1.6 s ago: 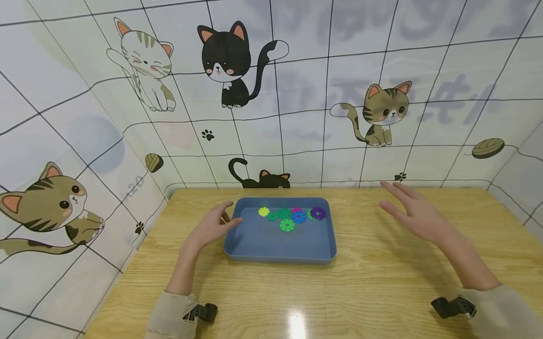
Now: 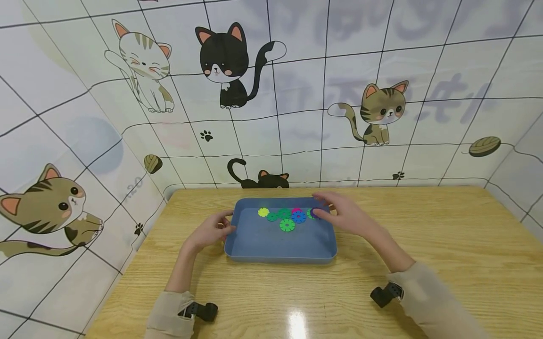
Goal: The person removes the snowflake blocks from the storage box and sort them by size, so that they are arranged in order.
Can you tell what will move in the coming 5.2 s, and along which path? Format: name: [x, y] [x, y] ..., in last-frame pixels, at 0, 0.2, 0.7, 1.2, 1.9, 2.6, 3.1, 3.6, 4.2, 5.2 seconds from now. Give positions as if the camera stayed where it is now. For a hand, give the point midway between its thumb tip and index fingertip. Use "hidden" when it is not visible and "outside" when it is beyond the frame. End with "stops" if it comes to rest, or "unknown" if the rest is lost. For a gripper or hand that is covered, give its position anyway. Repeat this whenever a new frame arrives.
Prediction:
large light green snowflake block: [288, 225] [288, 225] [288, 225] [288, 225] [286, 229] [290, 222] [302, 209] [313, 202] [332, 198] [345, 214]
right hand: [316, 204] [310, 207] [296, 217] [291, 221] [290, 230] [294, 221] [306, 209] [317, 199] [335, 194] [350, 212]

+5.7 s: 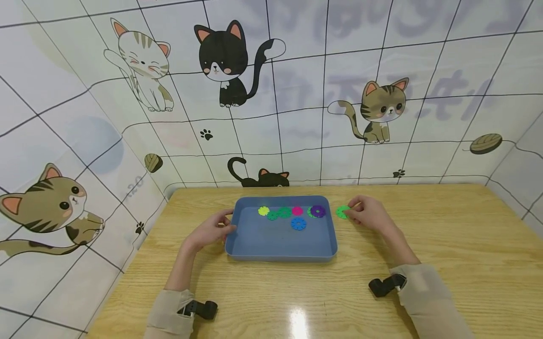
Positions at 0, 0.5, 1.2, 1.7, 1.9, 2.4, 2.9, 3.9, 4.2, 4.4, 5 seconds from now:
large blue snowflake block: [299, 224] [299, 224] [299, 224] [299, 224] [299, 224] [299, 224] [297, 226] [295, 227] [299, 220] [303, 214] [328, 202]
right hand: [351, 211] [351, 207] [333, 199] [313, 209] [307, 214] [298, 219] [299, 224] [299, 227] [303, 219] [308, 213] [334, 201]

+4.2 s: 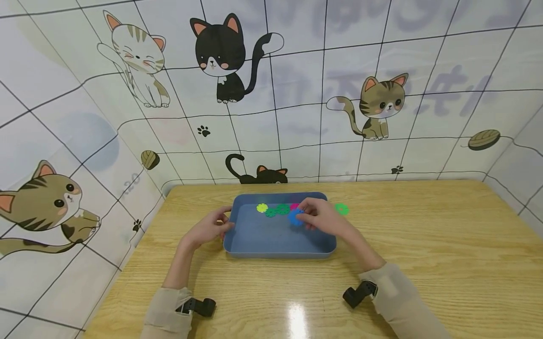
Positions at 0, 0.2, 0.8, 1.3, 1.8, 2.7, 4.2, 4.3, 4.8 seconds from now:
large blue snowflake block: [297, 218] [301, 212] [327, 199] [347, 193] [359, 200] [357, 208] stops
right hand: [301, 216] [306, 210] [332, 198] [353, 195] [365, 201] [364, 207] [348, 191] [345, 191] [320, 195]

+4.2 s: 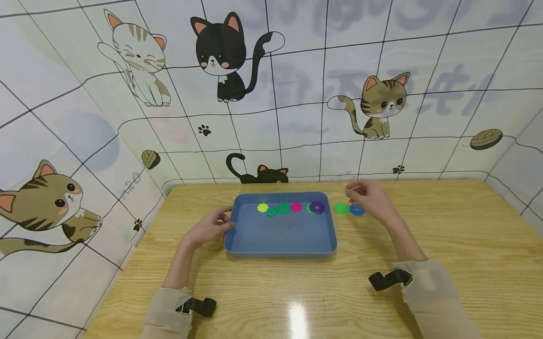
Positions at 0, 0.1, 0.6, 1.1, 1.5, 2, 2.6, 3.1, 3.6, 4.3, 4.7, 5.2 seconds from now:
large purple snowflake block: [316, 207] [316, 207] [316, 207] [316, 207] [308, 209] [300, 211] [299, 212] [299, 213] [300, 207] [318, 198] [341, 194] [371, 199]
right hand: [349, 190] [346, 190] [321, 195] [306, 205] [300, 208] [296, 211] [300, 213] [300, 215] [301, 208] [318, 198] [342, 192] [373, 197]

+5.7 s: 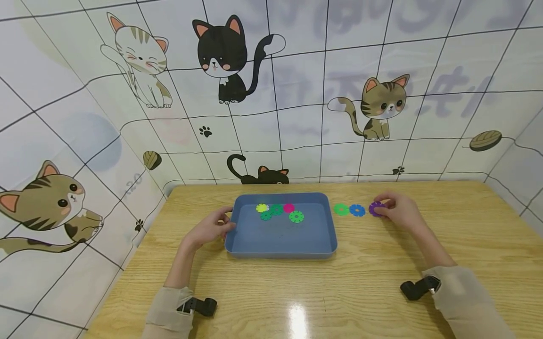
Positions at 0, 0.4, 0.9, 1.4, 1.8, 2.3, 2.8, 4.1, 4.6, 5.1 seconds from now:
large light green snowflake block: [296, 217] [296, 217] [296, 217] [296, 217] [296, 217] [296, 217] [296, 217] [295, 218] [295, 217] [308, 204]
right hand: [379, 206] [377, 207] [377, 208] [377, 201] [366, 196] [345, 194] [318, 199] [299, 218] [300, 214] [315, 205]

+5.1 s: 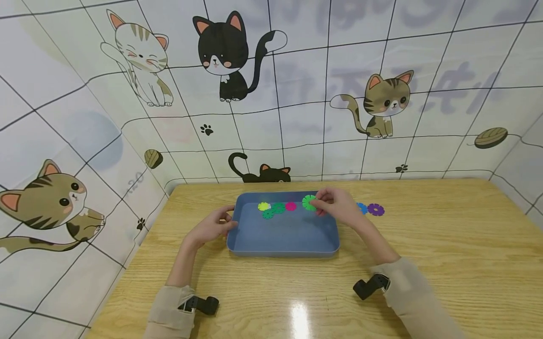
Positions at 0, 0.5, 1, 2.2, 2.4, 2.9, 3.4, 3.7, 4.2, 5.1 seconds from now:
large light green snowflake block: [310, 202] [336, 192] [352, 187] [388, 199] [392, 206] [392, 208] stops
right hand: [317, 204] [343, 194] [359, 186] [397, 199] [401, 203] [404, 208] [403, 208] [403, 208] [404, 205] [371, 190]

